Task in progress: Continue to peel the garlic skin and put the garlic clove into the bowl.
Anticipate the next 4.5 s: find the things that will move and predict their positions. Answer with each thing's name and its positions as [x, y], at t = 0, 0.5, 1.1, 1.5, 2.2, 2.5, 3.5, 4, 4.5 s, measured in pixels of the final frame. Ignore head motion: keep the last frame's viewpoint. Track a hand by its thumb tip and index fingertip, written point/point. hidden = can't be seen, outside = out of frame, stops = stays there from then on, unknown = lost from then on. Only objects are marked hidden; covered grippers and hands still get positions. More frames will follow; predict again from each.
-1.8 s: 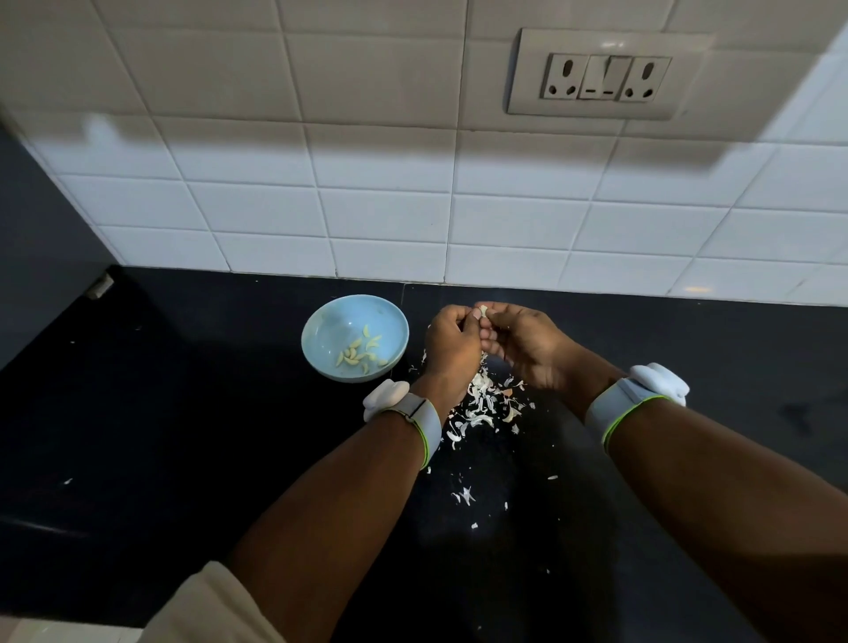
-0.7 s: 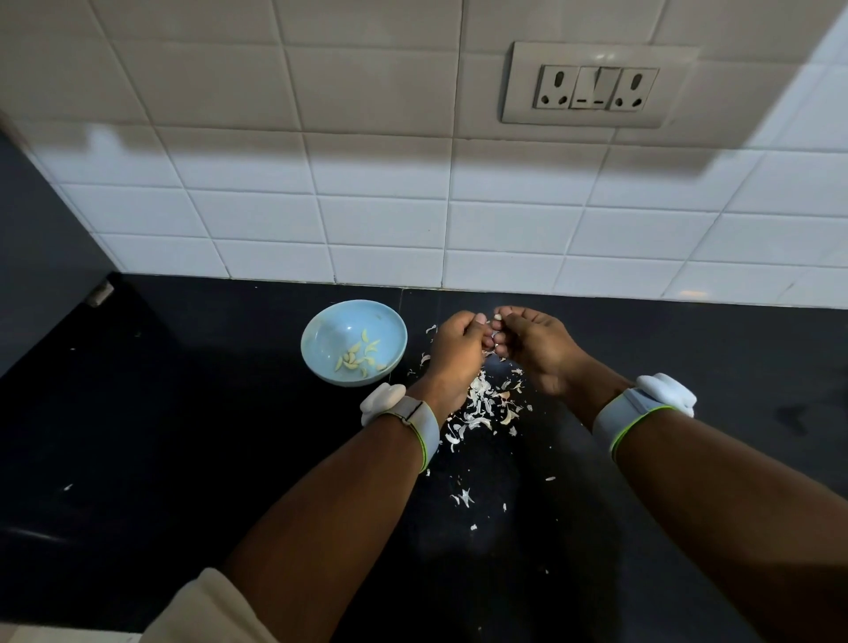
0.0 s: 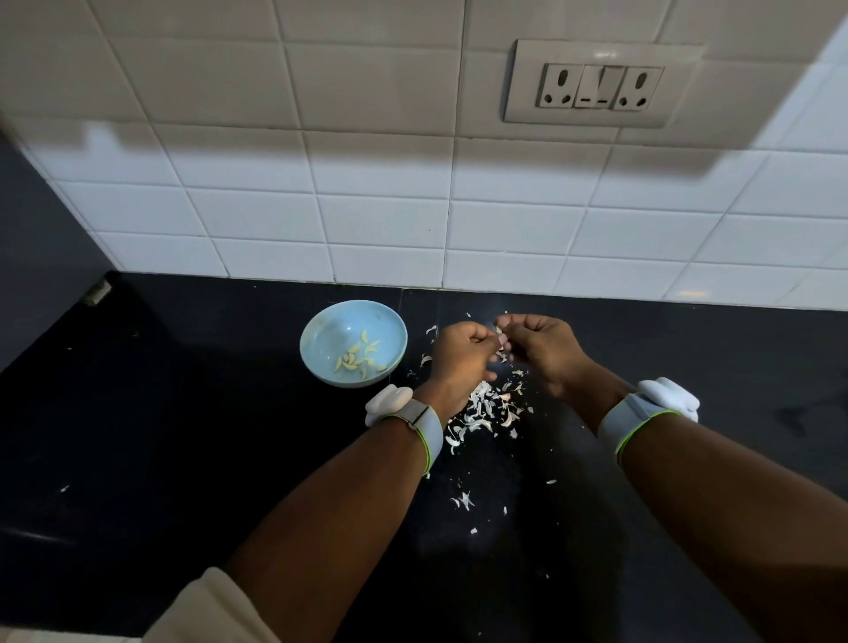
small garlic clove: [500, 330] [497, 331] [496, 323] [490, 325] [491, 318] [489, 318] [488, 321] [379, 338] hidden
left hand: [502, 338]/[497, 342] [487, 343]/[498, 348] [487, 329]/[495, 336] [481, 325]/[487, 336] [482, 316]/[490, 324] [478, 312]/[488, 326] [458, 335]/[467, 348] [438, 376]/[443, 384] [418, 353]/[425, 381]
right hand: [501, 324]/[494, 326] [501, 324]/[488, 331] [501, 323]/[490, 323] [493, 324]/[488, 319] [499, 319]/[486, 318] [495, 315]/[489, 310] [492, 329]/[488, 328] [404, 320]/[391, 322] [442, 384]/[429, 384]

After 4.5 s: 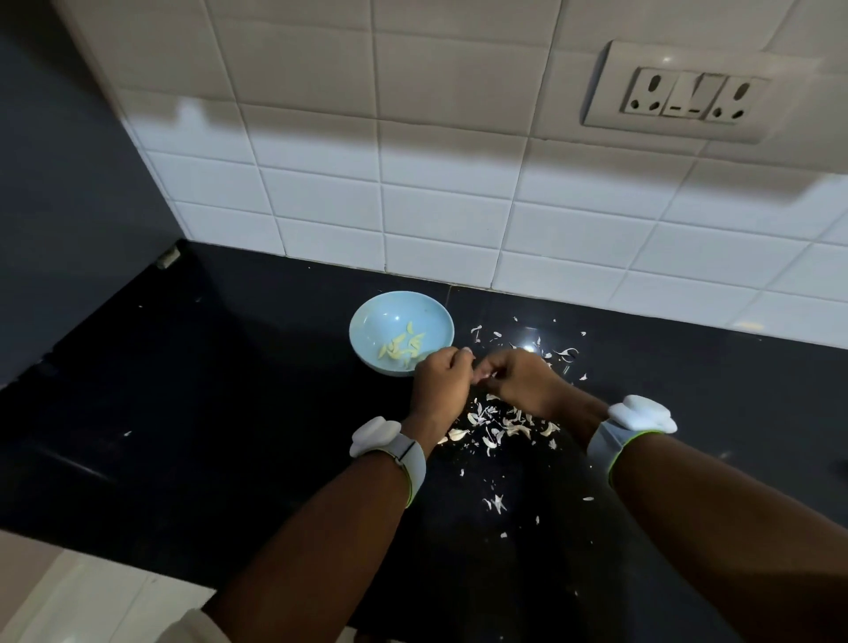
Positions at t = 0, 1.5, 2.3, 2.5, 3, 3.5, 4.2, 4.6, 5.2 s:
small garlic clove: hidden hidden hidden hidden hidden [528, 356] [534, 336] [533, 333] [545, 334]
left hand: [466, 351]/[469, 380] [496, 370]/[500, 372] [500, 360]/[495, 380] [504, 361]/[501, 380] [508, 365]/[506, 381] [526, 352]/[525, 356] [528, 338]/[534, 342] [527, 334]/[536, 340] [526, 330]/[530, 341]
right hand: [485, 385]/[473, 383] [533, 359]/[534, 363] [546, 380]/[549, 395] [545, 379]/[549, 393] [538, 377]/[544, 391] [530, 362]/[522, 365] [534, 347]/[534, 342] [531, 342]/[536, 337] [549, 341]/[541, 338]

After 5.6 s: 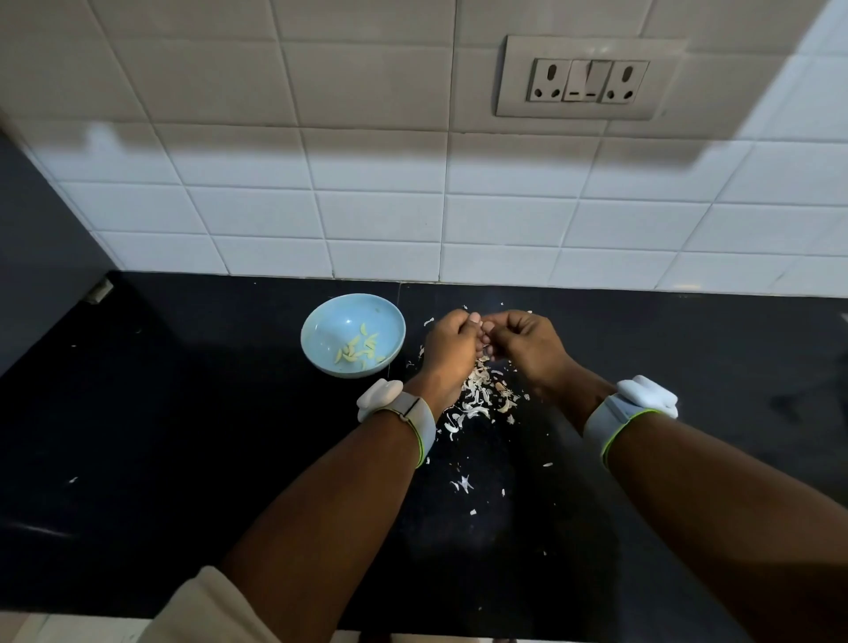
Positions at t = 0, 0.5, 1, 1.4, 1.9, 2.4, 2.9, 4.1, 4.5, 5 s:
left hand: [473, 316]/[482, 336] [469, 319]/[479, 331] [467, 346]/[474, 346] [474, 323]/[486, 341] [476, 315]/[486, 329] [475, 311]/[484, 327] [480, 319]/[482, 336] [480, 321]/[484, 339] [476, 318]/[486, 337] [471, 310]/[483, 330]
right hand: [487, 327]/[477, 331] [486, 324]/[474, 325] [492, 321]/[484, 319] [488, 325]/[480, 319] [492, 306]/[478, 316] [487, 310]/[477, 319] [494, 310]/[487, 320] [489, 319]/[483, 326] [490, 314]/[485, 328] [498, 336]/[496, 334]

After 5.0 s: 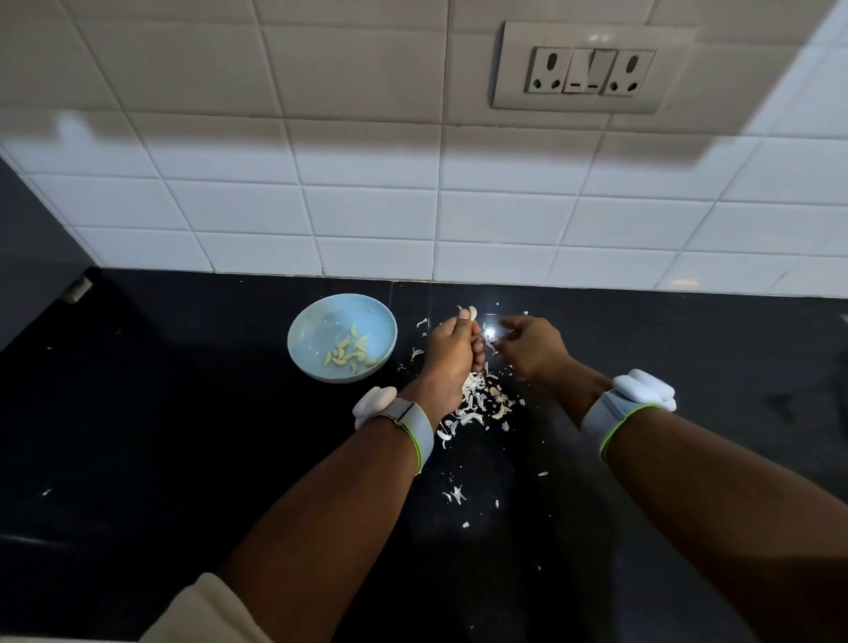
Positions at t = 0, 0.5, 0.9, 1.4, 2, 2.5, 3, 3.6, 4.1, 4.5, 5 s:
small garlic clove: [472, 313] [473, 314] [481, 318] [484, 317] [480, 322] [475, 319] [487, 312] [479, 315] [494, 312] [405, 324] hidden
left hand: [465, 313]/[477, 335] [464, 316]/[477, 336] [468, 311]/[472, 340] [477, 316]/[484, 327] [473, 322]/[475, 323] [466, 320]/[474, 324] [467, 313]/[477, 336] [477, 322]/[479, 323] [483, 349]/[475, 350] [443, 376]/[439, 382] [416, 376]/[417, 390]
right hand: [493, 340]/[491, 338] [480, 322]/[469, 322] [477, 322]/[480, 327] [484, 324]/[486, 325] [494, 336]/[496, 317] [487, 321]/[483, 342] [487, 319]/[487, 323] [489, 320]/[481, 323] [498, 319]/[496, 318] [414, 324]/[407, 323] [437, 359]/[431, 364]

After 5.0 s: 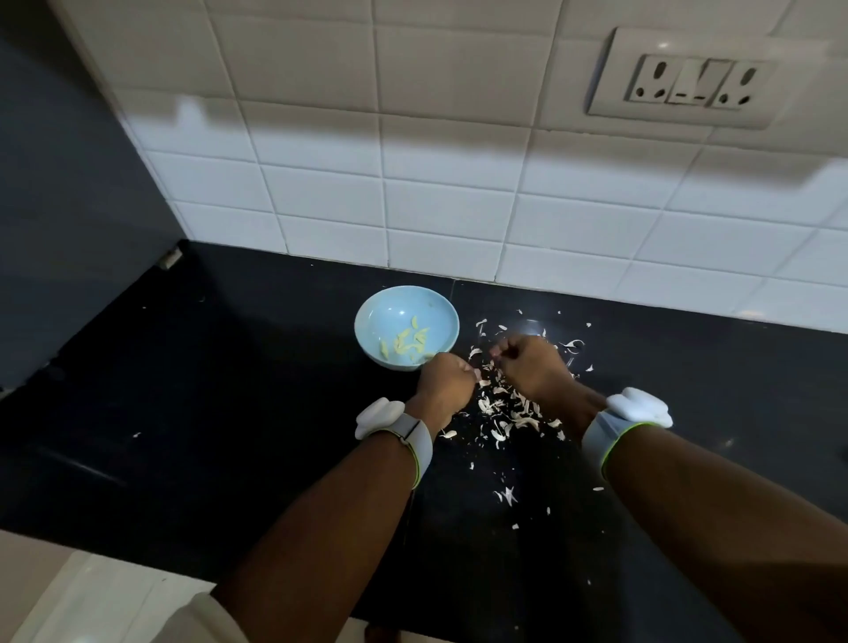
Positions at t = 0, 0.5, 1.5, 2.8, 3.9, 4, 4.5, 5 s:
small garlic clove: hidden hidden hidden hidden [546, 342] [547, 340] [546, 341] [556, 318]
left hand: [475, 374]/[475, 387] [454, 391]/[451, 392] [541, 352]/[541, 354] [532, 345]/[536, 352] [543, 343]/[544, 350] [545, 342]/[545, 349] [540, 346]/[548, 349] [520, 349]/[530, 361]
right hand: [498, 359]/[492, 364] [457, 410]/[449, 403] [552, 352]/[552, 355] [558, 371]/[561, 379] [552, 348]/[545, 344] [549, 347]/[543, 342] [549, 346]/[546, 344] [559, 325]/[553, 318]

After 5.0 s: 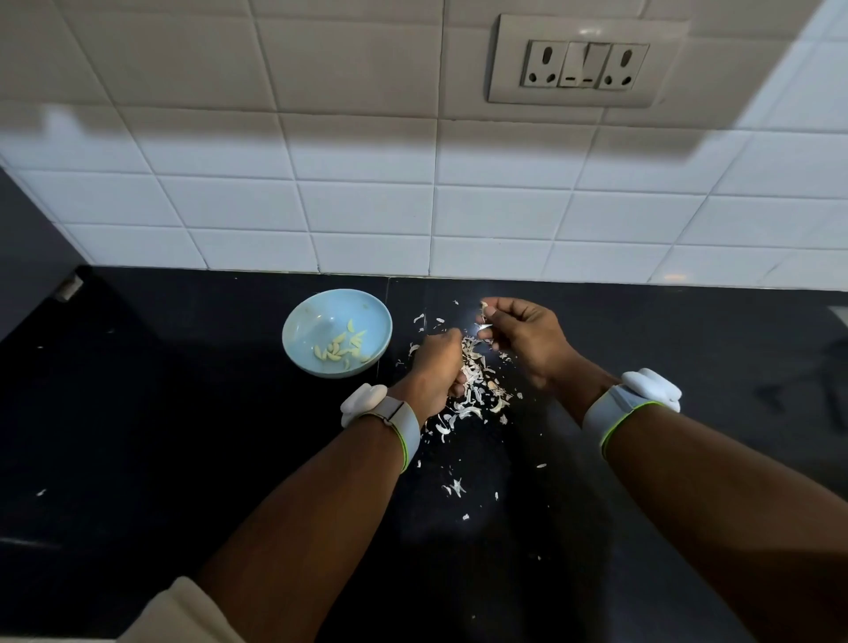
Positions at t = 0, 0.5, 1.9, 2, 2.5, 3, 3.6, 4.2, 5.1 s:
small garlic clove: [484, 306] [484, 322] [474, 322] [476, 321] [483, 318] [476, 316] [468, 312] hidden hidden
left hand: [454, 341]/[465, 351] [477, 320]/[471, 341] [463, 325]/[474, 338] [465, 326]/[476, 338] [470, 327]/[469, 338] [471, 320]/[474, 327] [459, 317]/[469, 326] [459, 334]/[469, 344] [470, 344]/[469, 351]
right hand: [487, 312]/[481, 307] [481, 336]/[486, 310] [479, 311]/[478, 334] [481, 312]/[480, 332] [489, 311]/[482, 316] [484, 320]/[473, 318] [474, 318]/[464, 315] [492, 338]/[503, 344] [492, 364]/[494, 370]

